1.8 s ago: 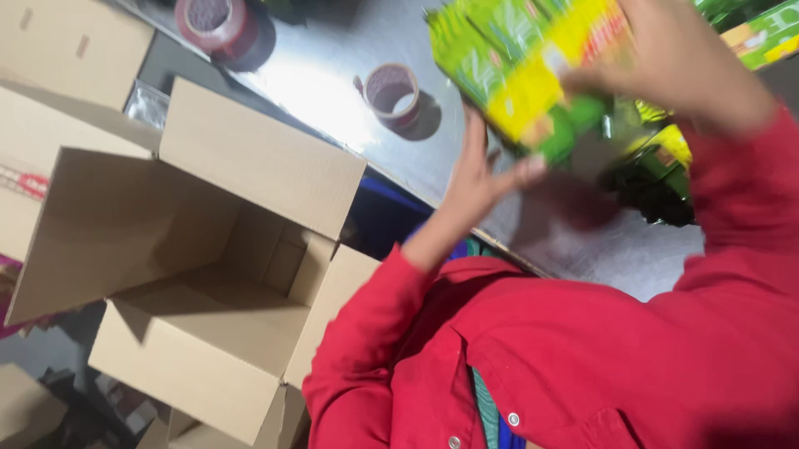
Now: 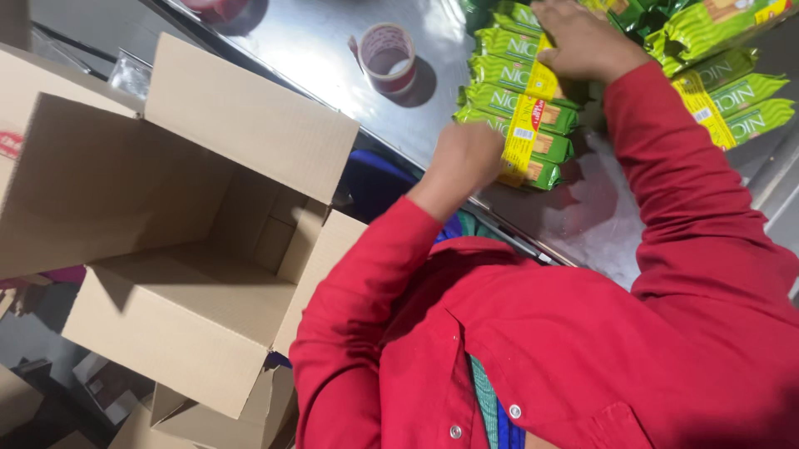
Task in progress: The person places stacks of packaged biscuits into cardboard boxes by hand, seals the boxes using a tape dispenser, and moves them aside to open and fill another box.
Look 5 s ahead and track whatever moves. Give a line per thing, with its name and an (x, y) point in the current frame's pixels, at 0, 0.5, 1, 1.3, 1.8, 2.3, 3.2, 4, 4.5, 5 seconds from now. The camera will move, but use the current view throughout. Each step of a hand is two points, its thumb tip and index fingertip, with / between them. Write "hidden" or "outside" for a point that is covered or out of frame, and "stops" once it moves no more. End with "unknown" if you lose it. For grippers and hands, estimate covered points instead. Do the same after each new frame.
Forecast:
green biscuit bundle: (518, 140) (517, 147) (590, 83) (320, 152) (302, 227) stops
green biscuit bundle: (518, 65) (523, 59) (479, 91) (222, 245) (279, 275) stops
green biscuit bundle: hidden outside hidden hidden hidden (491, 20) (476, 91) (502, 72) (342, 168) (116, 330)
green biscuit bundle: hidden hidden hidden hidden hidden hidden (560, 84) (546, 153) (464, 84) (140, 279)
left hand: (495, 159)/(485, 155) (521, 79)/(493, 6) (435, 149)/(393, 105) (225, 335)/(104, 383) (209, 344)/(148, 339) (445, 125)/(431, 73) (464, 132)/(429, 92) (480, 103)/(449, 62) (321, 220)/(254, 212) (131, 374)/(47, 399)
right hand: (531, 44)/(535, 3) (562, 172)/(544, 179) (544, 151)/(632, 95) (306, 240)/(300, 169) (320, 168)/(304, 147) (492, 24)/outside (578, 96)/(608, 46) (583, 157)/(592, 169) (467, 123)/(548, 88) (164, 256)/(103, 244)

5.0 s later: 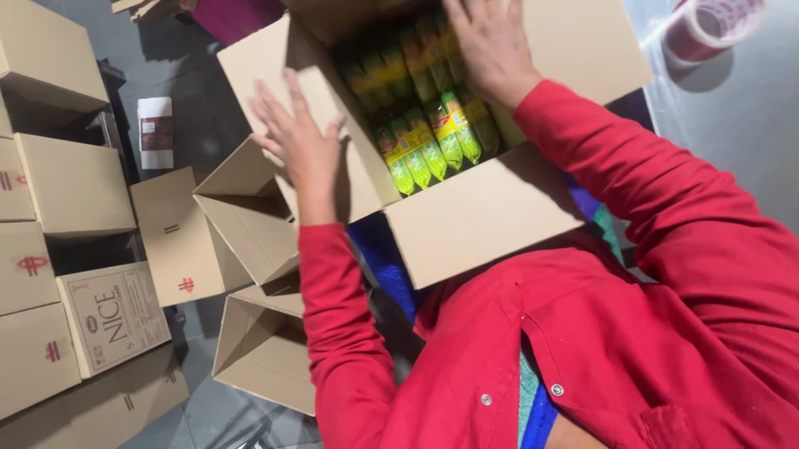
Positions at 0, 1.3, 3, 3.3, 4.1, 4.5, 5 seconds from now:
green biscuit bundle: (375, 77) (364, 87) (491, 76) stops
green biscuit bundle: (431, 56) (428, 61) (578, 65) stops
left hand: (347, 122)/(291, 78) (357, 134)/(339, 109) (687, 165)/(731, 128) outside (772, 283)/outside outside (793, 230)/outside
right hand: (463, 57)/outside (364, 108)/(348, 68) outside outside outside outside outside

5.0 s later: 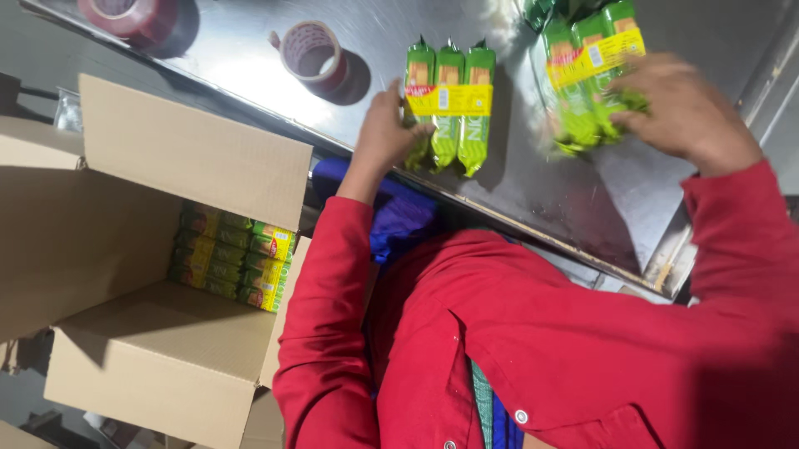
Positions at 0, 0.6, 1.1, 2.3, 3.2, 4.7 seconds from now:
green biscuit bundle: (447, 106) (478, 114) (163, 354) (251, 317) stops
green biscuit bundle: (589, 72) (568, 85) (167, 280) (260, 270) stops
green biscuit bundle: hidden hidden hidden (390, 98) (399, 111) (472, 107)
green biscuit bundle: hidden hidden hidden outside (436, 43) (459, 46)
left hand: (437, 129)/(397, 73) (457, 152)/(427, 110) (159, 429)/outside (445, 141)/(440, 90) (387, 147)/(334, 120) (431, 142)/(367, 76)
right hand: (613, 123)/(610, 85) (551, 112)/(616, 42) (185, 326)/(141, 251) outside (468, 76)/outside (504, 67)/outside

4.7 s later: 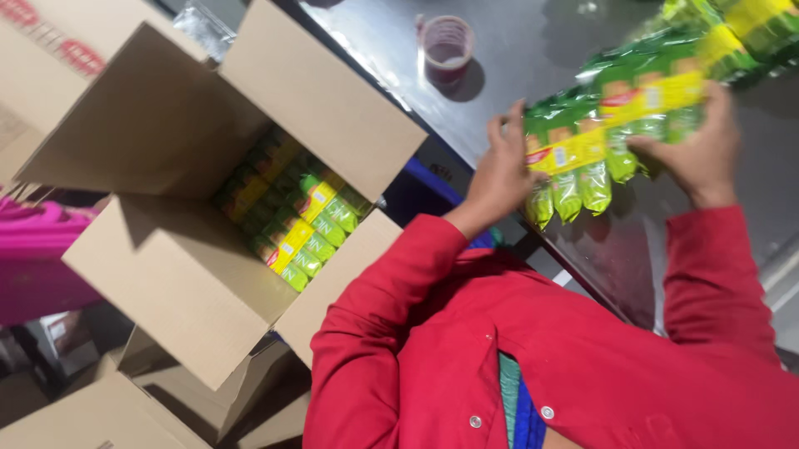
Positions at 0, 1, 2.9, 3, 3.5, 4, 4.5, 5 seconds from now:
green biscuit bundle: (564, 160) (206, 210) stops
green biscuit bundle: (649, 100) (212, 157) (236, 174) stops
green biscuit bundle: hidden hidden (650, 70) (637, 67) (483, 131) (481, 138) (487, 132) (491, 132)
green biscuit bundle: hidden hidden hidden hidden (642, 96) (580, 247) (571, 236) (571, 236)
green biscuit bundle: hidden hidden hidden hidden (650, 113) (650, 113) (640, 105) (585, 107)
left hand: (537, 170)/(516, 90) (195, 273)/(153, 258) (507, 152)/(500, 103) (535, 141)/(515, 98) (472, 161)/(447, 103) (470, 159)/(448, 101) (474, 148)/(447, 115) (472, 157)/(450, 110)
right hand: (628, 137)/(698, 87) (202, 223)/(186, 195) (621, 99)/(682, 50) (627, 118)/(702, 65) (656, 70)/(652, 60) (581, 222)/(540, 178) (632, 116)/(664, 77) (561, 146)/(647, 74)

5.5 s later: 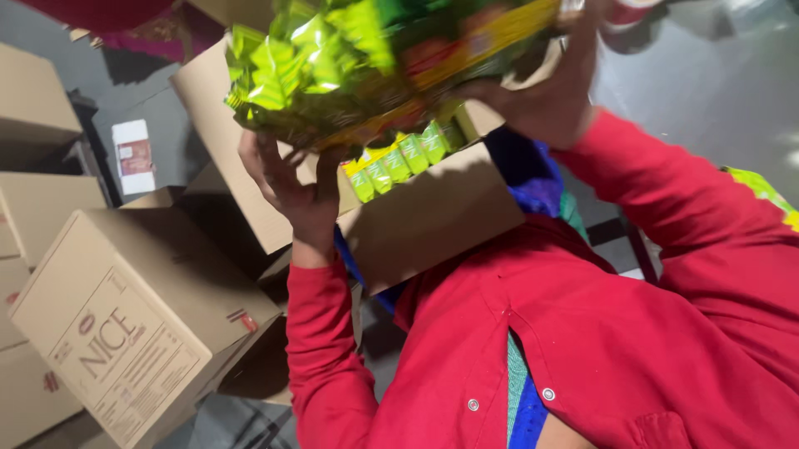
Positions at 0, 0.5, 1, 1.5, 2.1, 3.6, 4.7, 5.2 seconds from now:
green biscuit bundle: (312, 81) (385, 125) (395, 111) stops
green biscuit bundle: (764, 193) (764, 193) (764, 193) (764, 193) outside outside (365, 13) outside
green biscuit bundle: (462, 37) (407, 73) (435, 77) stops
green biscuit bundle: hidden hidden hidden outside (740, 105) (310, 33) (311, 62) outside
left hand: (353, 144)/(286, 113) (370, 132)/(365, 89) (456, 71)/(457, 30) outside (789, 116)/(787, 47) (334, 57)/(310, 11) (378, 78)/(356, 76) (414, 23)/(378, 20)
right hand: (485, 95)/(557, 6) (418, 129)/(414, 112) unknown

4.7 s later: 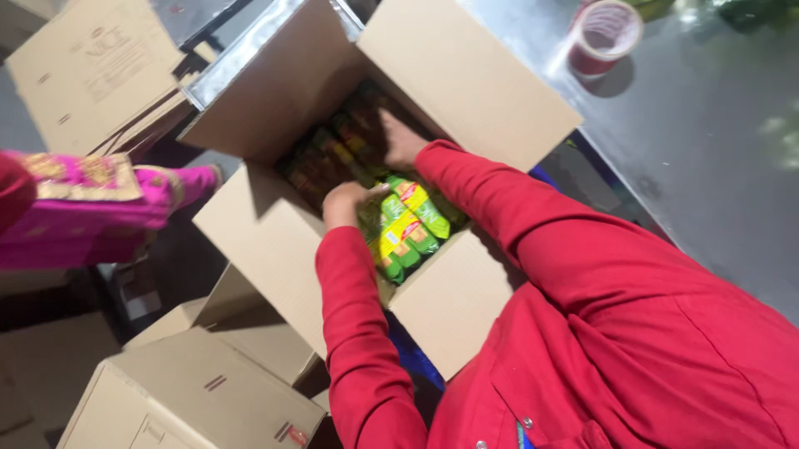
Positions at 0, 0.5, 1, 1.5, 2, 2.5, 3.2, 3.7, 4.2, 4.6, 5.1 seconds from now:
green biscuit bundle: (368, 131) (405, 99) (405, 99) (405, 99) (405, 99) (405, 99) (405, 99) (405, 99) (405, 99) hidden hidden
green biscuit bundle: (318, 172) (338, 119) (354, 135) (354, 135) (354, 135) (354, 135) (354, 135) (354, 135) (354, 135) hidden hidden
green biscuit bundle: hidden outside outside (783, 131) (788, 118) (435, 238) stops
green biscuit bundle: hidden hidden outside outside outside (465, 179) stops
green biscuit bundle: hidden hidden hidden hidden hidden hidden hidden outside outside (765, 170) (367, 196)
green biscuit bundle: hidden hidden hidden hidden hidden hidden hidden outside outside outside (519, 171)
left hand: (391, 187)/(366, 185) (422, 144)/(388, 142) outside outside (792, 154)/outside (426, 298)/(406, 268) (637, 218)/(636, 175) outside outside (766, 188)/(735, 148) (413, 229)/(338, 232)
right hand: (378, 156)/(377, 95) outside outside outside outside (523, 229)/(514, 199) unknown

